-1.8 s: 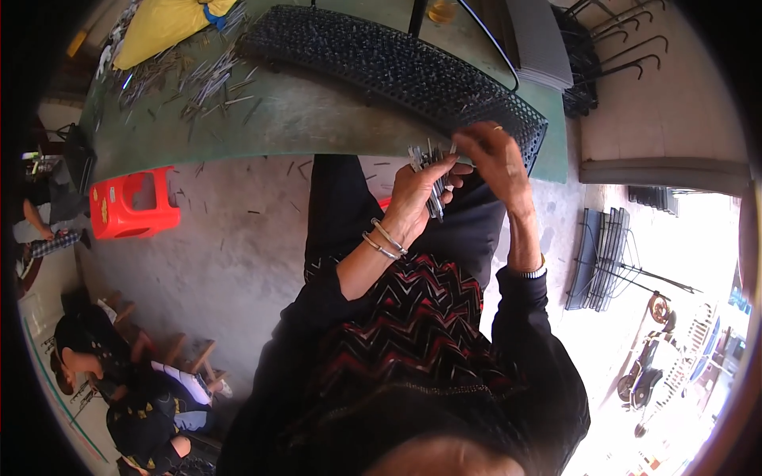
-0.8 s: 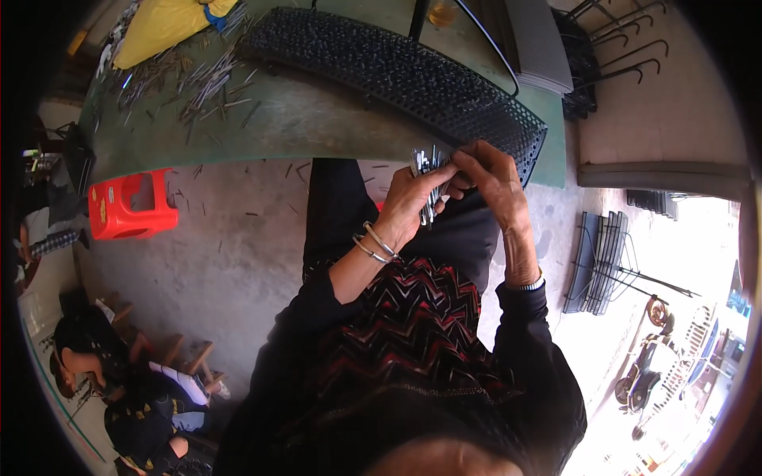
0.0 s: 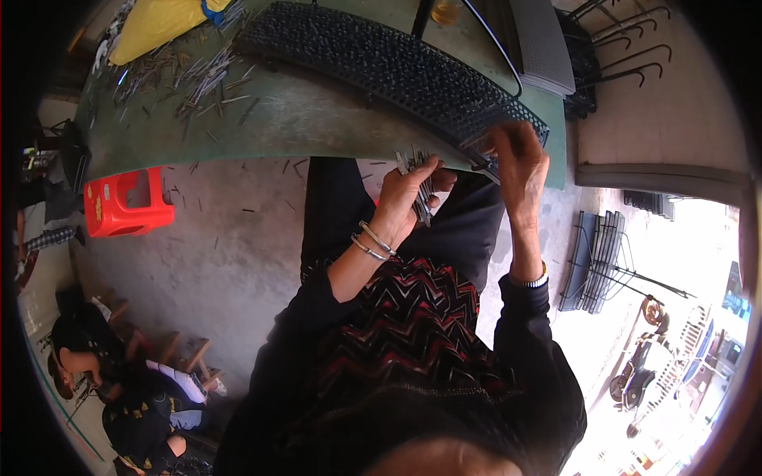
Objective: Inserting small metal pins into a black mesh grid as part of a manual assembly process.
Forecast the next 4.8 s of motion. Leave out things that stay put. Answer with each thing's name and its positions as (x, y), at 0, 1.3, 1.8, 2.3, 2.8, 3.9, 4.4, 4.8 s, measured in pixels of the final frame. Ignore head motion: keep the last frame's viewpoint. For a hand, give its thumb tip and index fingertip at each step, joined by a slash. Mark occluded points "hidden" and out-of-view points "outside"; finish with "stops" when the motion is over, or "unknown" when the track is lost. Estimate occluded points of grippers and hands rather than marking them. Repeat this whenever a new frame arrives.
left hand: (436, 157)/(443, 164) (447, 167)/(454, 173) (453, 170)/(457, 175) (444, 167)/(448, 172) (444, 167)/(447, 172) (448, 163)/(451, 170) (440, 168)/(442, 174) (437, 170)/(440, 177)
right hand: (491, 134)/(487, 134) (479, 124)/(479, 116) (459, 163)/(456, 159) (492, 117)/(491, 113) (468, 123)/(468, 113) (465, 145)/(464, 146) (494, 121)/(497, 121) (484, 120)/(486, 117)

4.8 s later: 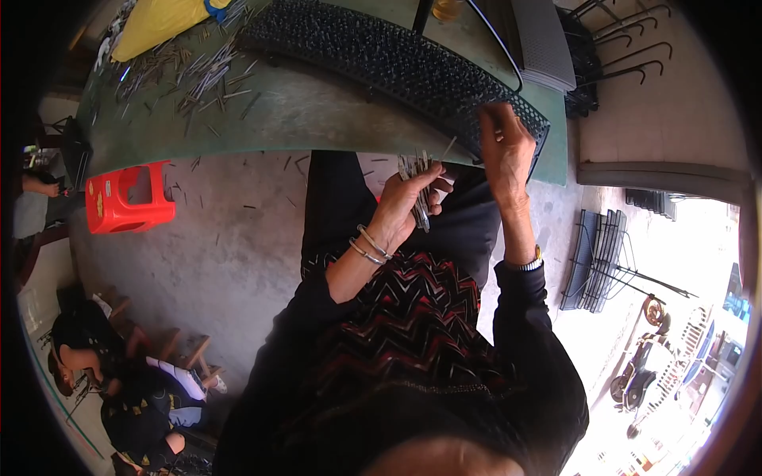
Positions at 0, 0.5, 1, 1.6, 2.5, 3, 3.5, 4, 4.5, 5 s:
bundle of small metal pins: (418, 188) (417, 191) (420, 190) (423, 188) (430, 189) (434, 186) (463, 173) (467, 172) stops
left hand: (438, 164)/(441, 171) (442, 166)/(444, 173) (437, 161)/(446, 168) (449, 167)/(453, 175) (451, 168)/(460, 178) (462, 169)/(468, 179) (486, 151)/(492, 161) (488, 152)/(493, 160) stops
right hand: (485, 114)/(486, 111) (469, 140)/(467, 135) (472, 111)/(474, 107) (457, 161)/(456, 157) (471, 113)/(469, 106) (472, 148)/(470, 142) (544, 104)/(547, 101) (529, 95)/(531, 94) (513, 103)/(515, 99) (528, 122)/(526, 121)

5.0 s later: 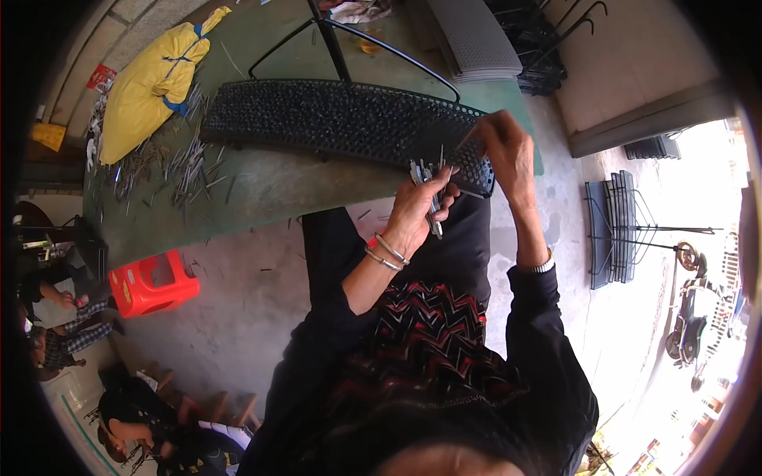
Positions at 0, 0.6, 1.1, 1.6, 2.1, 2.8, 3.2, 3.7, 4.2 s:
right hand: (476, 128)/(475, 126) (475, 106)/(480, 104) (471, 133)/(469, 130) (489, 114)/(490, 112) (464, 109)/(465, 102) (466, 163)/(463, 163) (488, 104)/(492, 104) (471, 106)/(473, 102) (468, 110)/(467, 102)

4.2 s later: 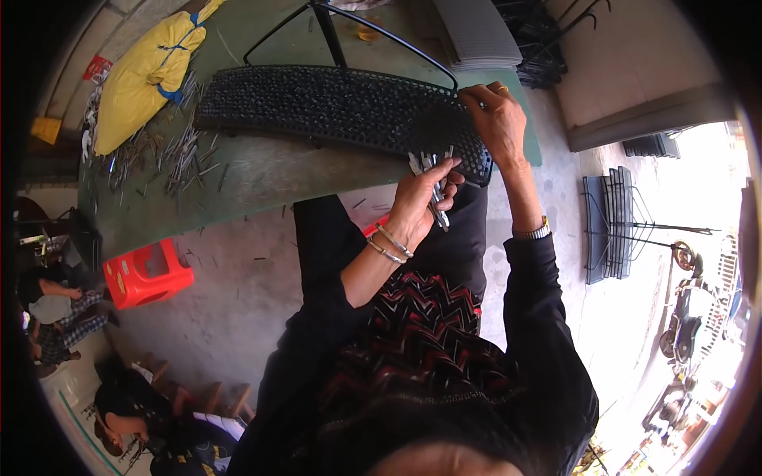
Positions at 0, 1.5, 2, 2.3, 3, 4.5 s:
bundle of small metal pins: (432, 186) (422, 152) (434, 158) (439, 170) (429, 176) (428, 185)
left hand: (448, 161)/(456, 163) (425, 115)/(439, 119) (450, 145)/(457, 145) (460, 164)/(465, 167) (451, 165)/(457, 169) (443, 169)/(451, 175)
right hand: (465, 98)/(464, 91) (500, 118)/(466, 112) (474, 130)/(452, 133) (466, 151)/(463, 153) (463, 157)/(459, 159) (474, 102)/(474, 94)

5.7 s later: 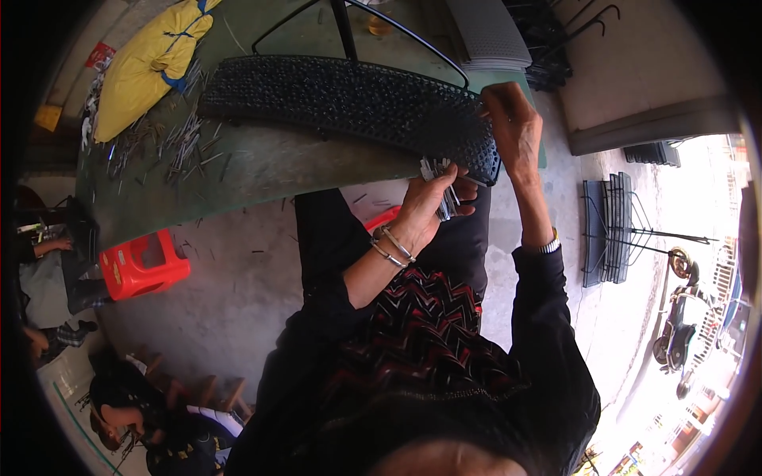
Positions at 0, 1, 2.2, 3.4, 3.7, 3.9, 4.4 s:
bundle of small metal pins: (439, 186) (428, 181) (433, 178) (424, 178) (424, 179) (431, 180) (432, 182)
left hand: (453, 163)/(462, 171) (444, 162)/(453, 168) (450, 161)/(458, 168) (441, 158)/(448, 160) (445, 157)/(450, 159) (450, 159)/(457, 164) (451, 163)/(458, 170)
right hand: (488, 96)/(487, 94) (469, 100)/(469, 91) (474, 102)/(476, 92) (458, 127)/(459, 117) (468, 134)/(468, 132) (483, 98)/(488, 95) (464, 102)/(467, 97)

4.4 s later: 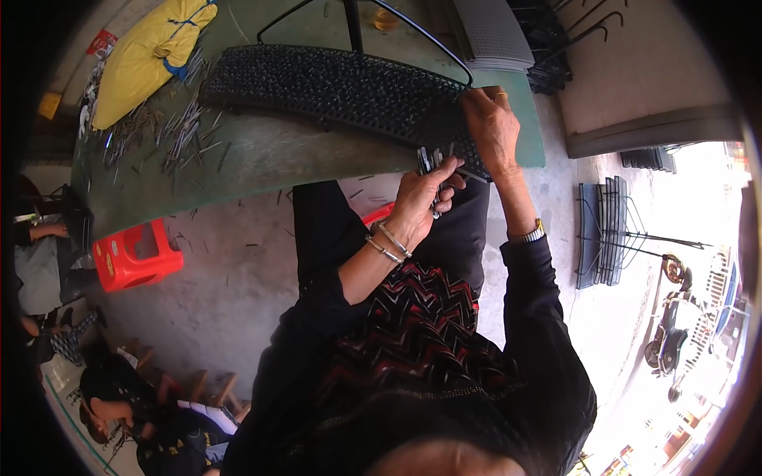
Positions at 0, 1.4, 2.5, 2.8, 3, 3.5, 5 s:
right hand: (467, 99)/(470, 94) (473, 117)/(477, 111) (487, 104)/(494, 97) (478, 141)/(478, 136) (505, 105)/(507, 100) (480, 116)/(486, 111) (477, 124)/(478, 120)

